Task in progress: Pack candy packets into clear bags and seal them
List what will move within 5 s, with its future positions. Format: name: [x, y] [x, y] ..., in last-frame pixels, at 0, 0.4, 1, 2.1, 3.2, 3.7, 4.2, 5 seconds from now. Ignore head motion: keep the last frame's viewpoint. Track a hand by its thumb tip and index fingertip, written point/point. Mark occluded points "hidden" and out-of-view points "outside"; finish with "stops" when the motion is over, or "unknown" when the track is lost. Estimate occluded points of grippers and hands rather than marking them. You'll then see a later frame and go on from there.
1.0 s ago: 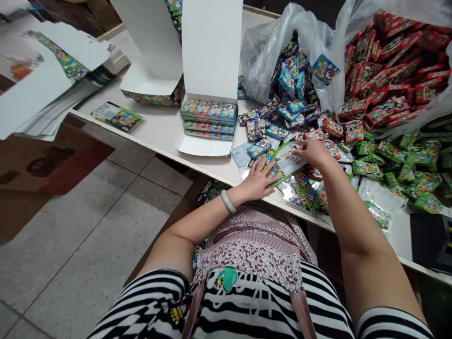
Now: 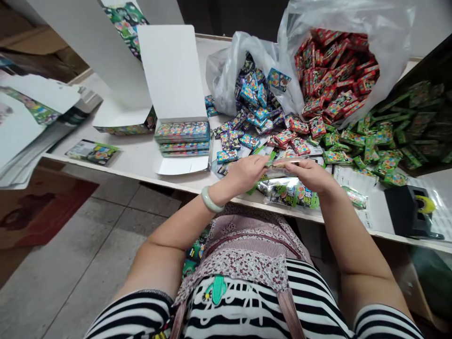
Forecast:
clear bag with green and black printed card: [277, 170] [268, 163] [270, 184] [268, 209] [262, 204] [269, 192] [285, 187] [289, 183]
left hand: [267, 168]/[271, 158] [255, 158]/[258, 156] [259, 191]/[263, 187] [260, 181]/[257, 184] [261, 187]/[263, 186] [267, 172]/[266, 173] [282, 164]/[278, 165] [286, 163]/[283, 162]
right hand: [282, 164]/[274, 169] [280, 171]/[286, 153] [279, 183]/[287, 188] [290, 186]/[291, 190] [277, 190]/[277, 190] [285, 177]/[283, 176] [377, 178]/[371, 175] [372, 178]/[367, 177]

